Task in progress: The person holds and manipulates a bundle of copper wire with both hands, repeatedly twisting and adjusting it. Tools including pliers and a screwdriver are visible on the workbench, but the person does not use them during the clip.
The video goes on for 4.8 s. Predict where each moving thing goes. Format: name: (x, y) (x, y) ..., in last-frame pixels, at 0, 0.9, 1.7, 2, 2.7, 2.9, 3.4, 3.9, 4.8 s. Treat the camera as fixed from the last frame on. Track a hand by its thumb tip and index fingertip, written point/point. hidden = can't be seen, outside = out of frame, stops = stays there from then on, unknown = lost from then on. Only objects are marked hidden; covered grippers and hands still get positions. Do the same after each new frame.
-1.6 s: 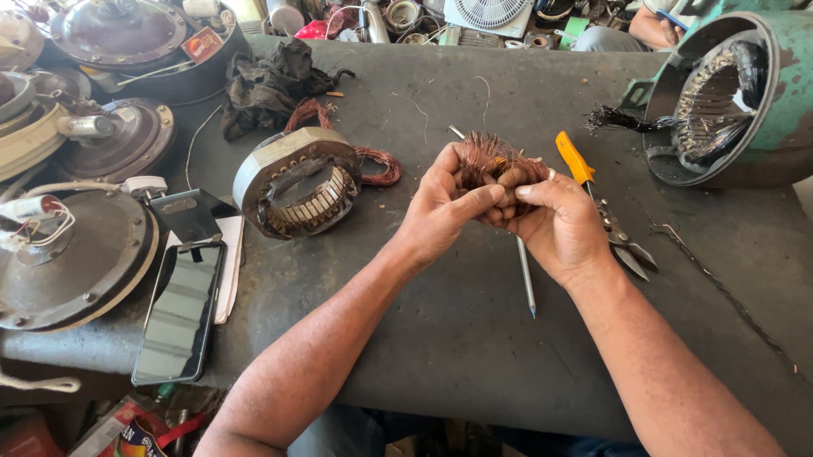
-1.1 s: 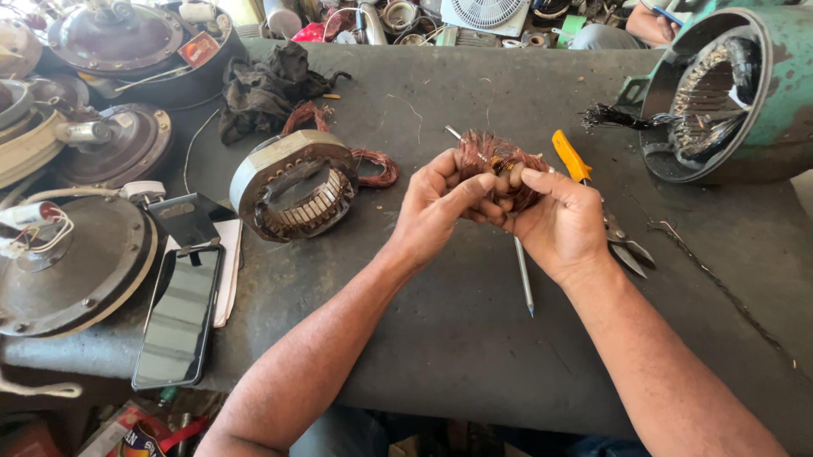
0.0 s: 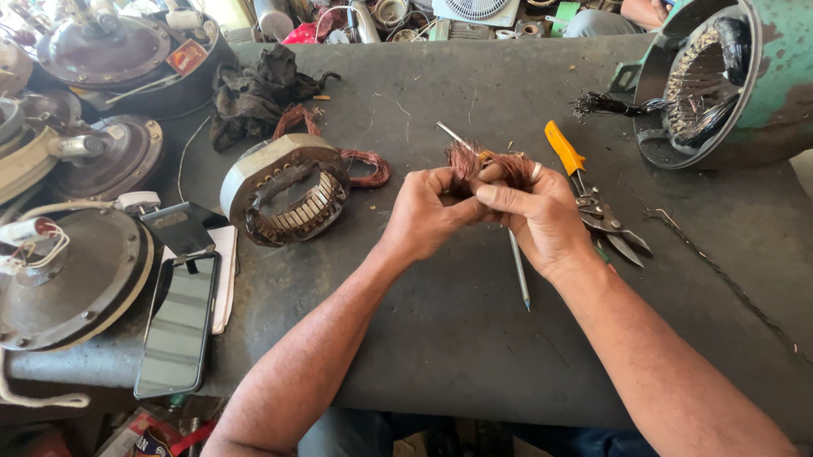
bundle of copper wire: (493, 169) (496, 167) (487, 167) (486, 161) (489, 159) (488, 158) (491, 156) (488, 158) (477, 165)
left hand: (485, 200)/(484, 194) (484, 188)/(488, 187) (449, 156)/(474, 168) (457, 163)/(478, 172) (476, 179)/(490, 167) (474, 180)/(489, 165) (465, 170)/(474, 178) (441, 151)/(457, 157) (461, 177)/(453, 169)
right hand: (488, 187)/(491, 176) (504, 173)/(500, 173) (514, 164)/(502, 173) (514, 166)/(503, 171) (513, 166)/(492, 165) (505, 173)/(489, 170) (510, 162)/(501, 175) (525, 154)/(514, 157) (510, 171)/(499, 175)

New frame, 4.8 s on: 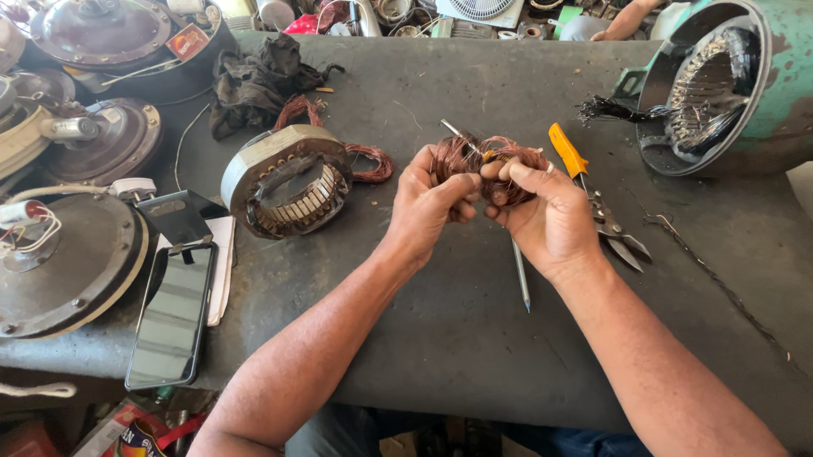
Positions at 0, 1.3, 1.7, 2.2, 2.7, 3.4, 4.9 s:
left hand: (470, 174)/(462, 166) (488, 190)/(501, 163) (487, 191)/(499, 162) (454, 188)/(489, 151) (476, 179)/(478, 159) (478, 186)/(484, 182) (498, 205)/(512, 157)
right hand: (521, 169)/(510, 173) (529, 163)/(516, 165) (521, 166)/(499, 167) (538, 164)/(494, 167) (547, 149)/(522, 159) (537, 150)/(518, 164) (515, 179)/(503, 173)

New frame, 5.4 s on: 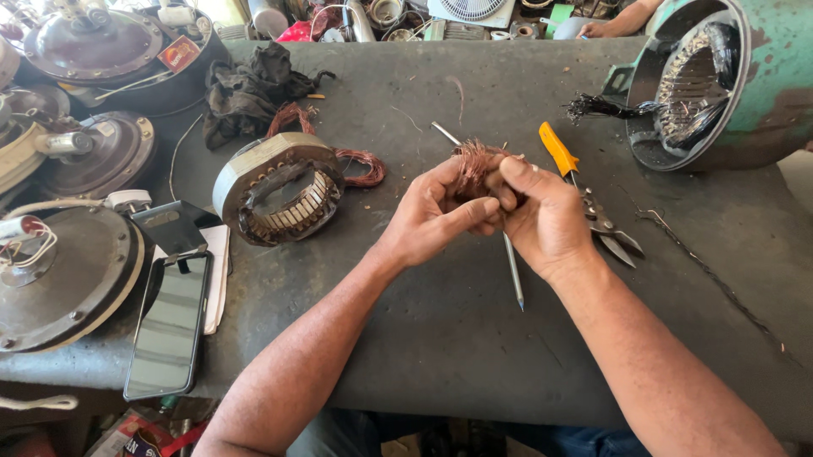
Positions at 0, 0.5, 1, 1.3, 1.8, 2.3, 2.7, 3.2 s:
left hand: (490, 204)/(504, 161) (493, 202)/(504, 160) (492, 201)/(503, 162) (479, 194)/(492, 164) (475, 187)/(478, 161) (477, 177)/(473, 162) (478, 179)/(486, 166) (487, 192)/(482, 167)
right hand: (517, 160)/(501, 174) (501, 170)/(494, 170) (499, 178)/(486, 171) (515, 176)/(512, 186) (525, 172)/(522, 170) (515, 161)/(506, 161) (509, 161)/(495, 165) (501, 176)/(498, 182)

